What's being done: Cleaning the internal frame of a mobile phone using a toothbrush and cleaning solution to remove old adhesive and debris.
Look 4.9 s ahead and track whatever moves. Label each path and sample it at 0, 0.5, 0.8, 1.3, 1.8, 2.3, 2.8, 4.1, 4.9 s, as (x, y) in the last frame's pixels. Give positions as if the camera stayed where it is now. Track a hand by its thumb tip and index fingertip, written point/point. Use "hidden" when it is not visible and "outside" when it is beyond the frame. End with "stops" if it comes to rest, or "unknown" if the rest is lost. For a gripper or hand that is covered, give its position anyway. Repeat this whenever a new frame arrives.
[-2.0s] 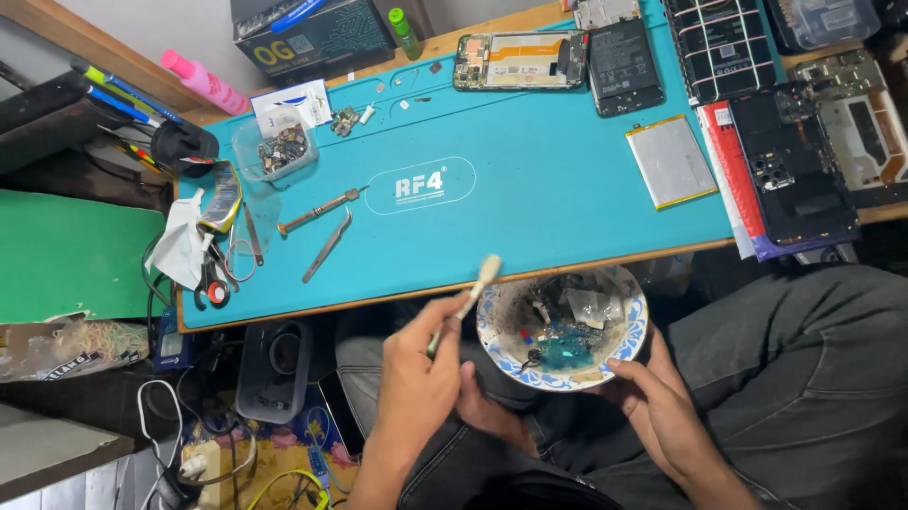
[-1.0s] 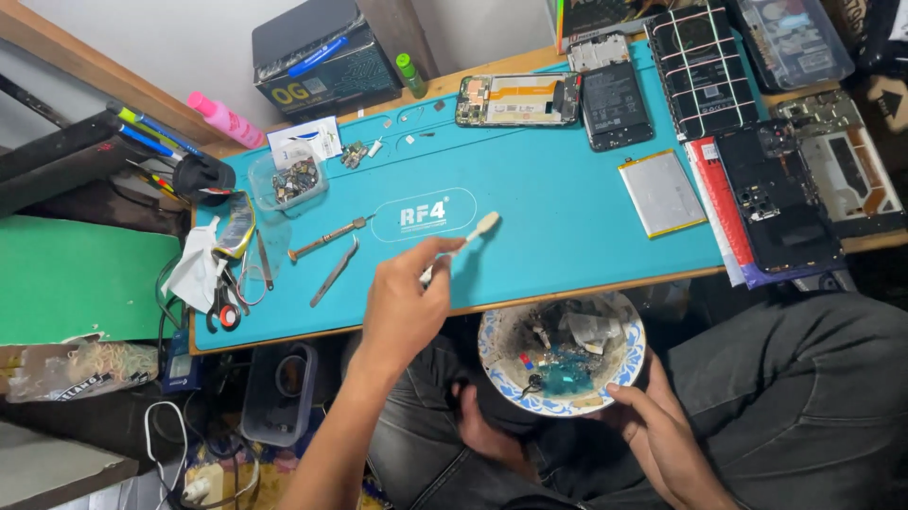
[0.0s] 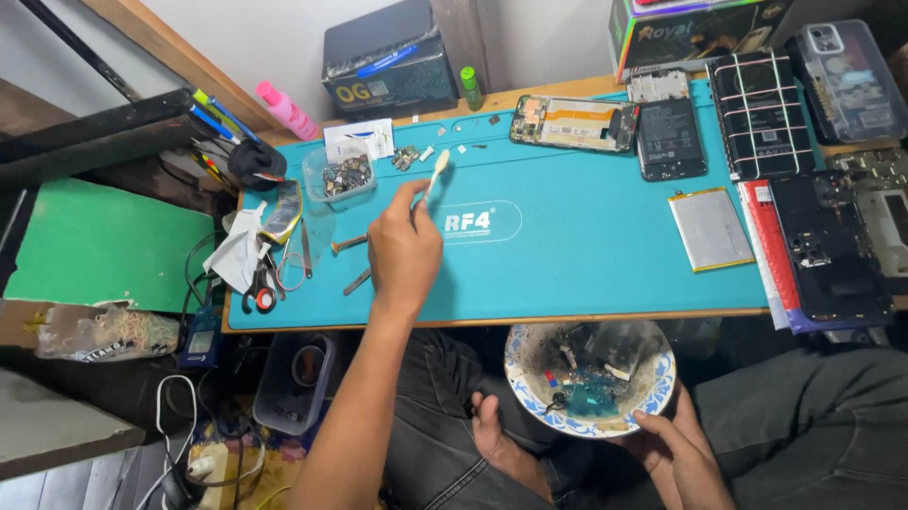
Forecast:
white and green toothbrush: (424, 195) (445, 200) (490, 197) (538, 208) (485, 211) (524, 249) (540, 267) (567, 283) (549, 318)
left hand: (427, 219)/(437, 197) (447, 223)/(456, 200) (486, 210)/(496, 188) (528, 212)/(550, 203) (480, 229)/(500, 211) (506, 249)/(526, 233) (524, 264)/(547, 251) (548, 288)/(574, 289) (529, 308)/(559, 305)

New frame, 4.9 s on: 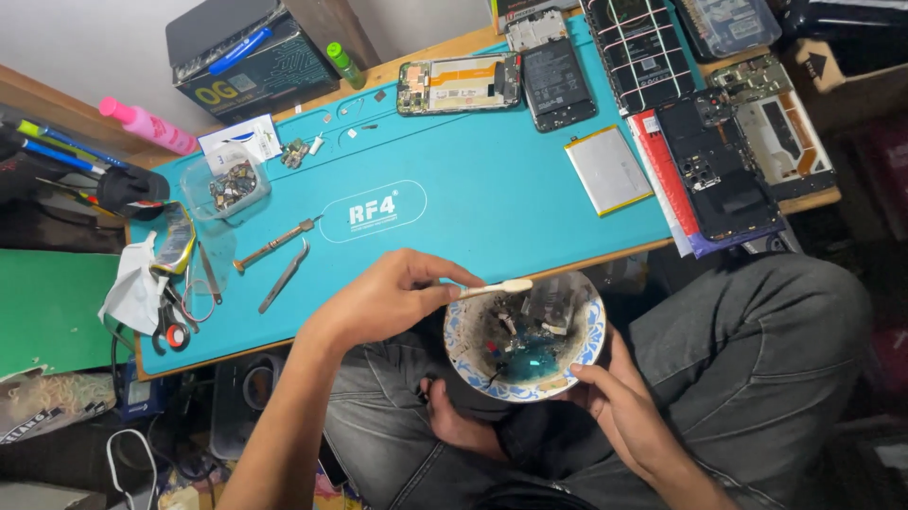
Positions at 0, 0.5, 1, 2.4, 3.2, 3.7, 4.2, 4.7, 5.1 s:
white and green toothbrush: (465, 293) (411, 221) (437, 257) (477, 321) (410, 267) (487, 319) (481, 227) (473, 205) (485, 249)
left hand: (442, 288)/(474, 278) (411, 239)/(426, 224) (421, 271)/(440, 258) (460, 336)/(478, 311) (409, 286)/(418, 267) (469, 319)/(487, 303) (473, 249)/(491, 243) (459, 200)/(473, 197) (468, 235)/(485, 238)

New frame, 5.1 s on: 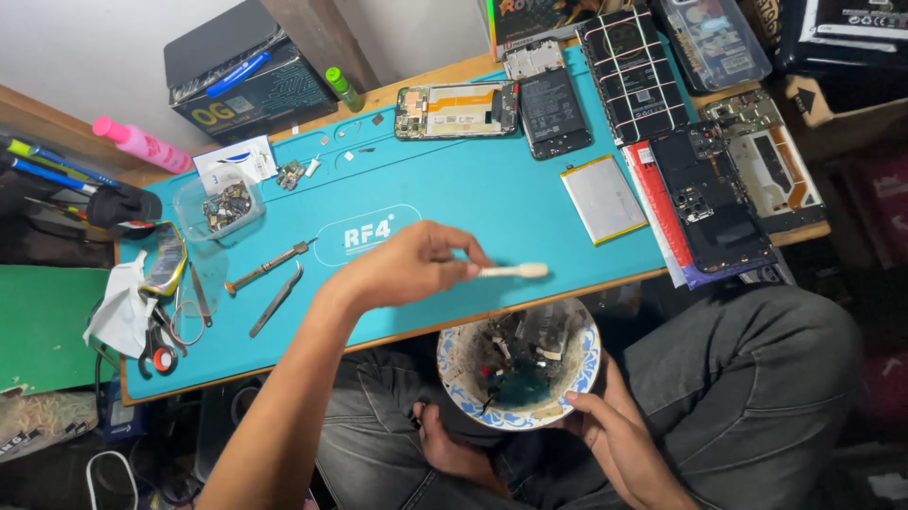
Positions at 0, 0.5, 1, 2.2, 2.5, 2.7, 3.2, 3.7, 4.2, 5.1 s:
white and green toothbrush: (480, 271) (439, 183) (467, 241) (355, 344) (347, 311) (321, 283) (322, 293) (404, 331) (279, 261) (379, 349)
left hand: (463, 257)/(480, 260) (441, 205)/(457, 198) (455, 253)/(472, 247) (335, 357)/(342, 328) (329, 325)/(341, 300) (312, 298)/(323, 277) (329, 312)/(340, 287) (385, 353)/(404, 326) (284, 279)/(291, 254) (383, 375)/(389, 341)

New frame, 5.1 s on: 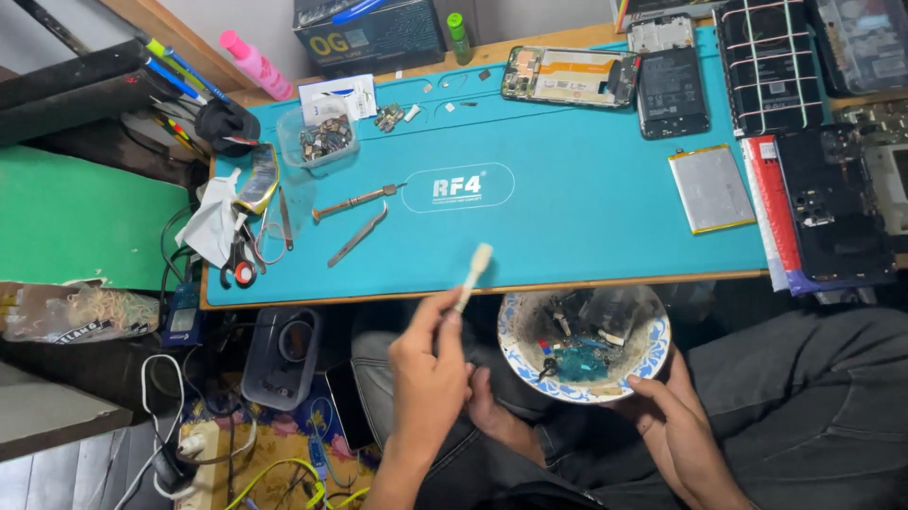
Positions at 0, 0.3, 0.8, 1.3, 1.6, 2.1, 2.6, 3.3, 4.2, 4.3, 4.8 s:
white and green toothbrush: (460, 302) (475, 285) (510, 283) (527, 286) (554, 334) (566, 322) (521, 327) (381, 290) (271, 230) stops
blue and white patterned bowl with debris: (585, 339) (584, 335) (583, 336) (586, 340) (586, 345) (588, 342) (585, 342) (586, 342) (560, 298) (560, 293) (574, 299)
left hand: (461, 328)/(471, 296) (480, 315)/(492, 286) (486, 278)/(510, 261) (509, 300)/(536, 279) (527, 339)/(556, 305) (548, 320)/(576, 298) (516, 348)/(524, 332) (378, 302)/(381, 286) (352, 318)/(342, 297) (355, 323)/(346, 301) (386, 332)/(380, 311)
right hand: (635, 382)/(641, 329) (635, 383)/(641, 329) (637, 382)/(642, 326) (638, 385)/(644, 331) (637, 383)/(641, 329) (637, 384)/(640, 328) (638, 385)/(642, 330) (635, 387)/(640, 332) (583, 328)/(604, 296) (579, 318)/(604, 286) (584, 320)/(615, 289)

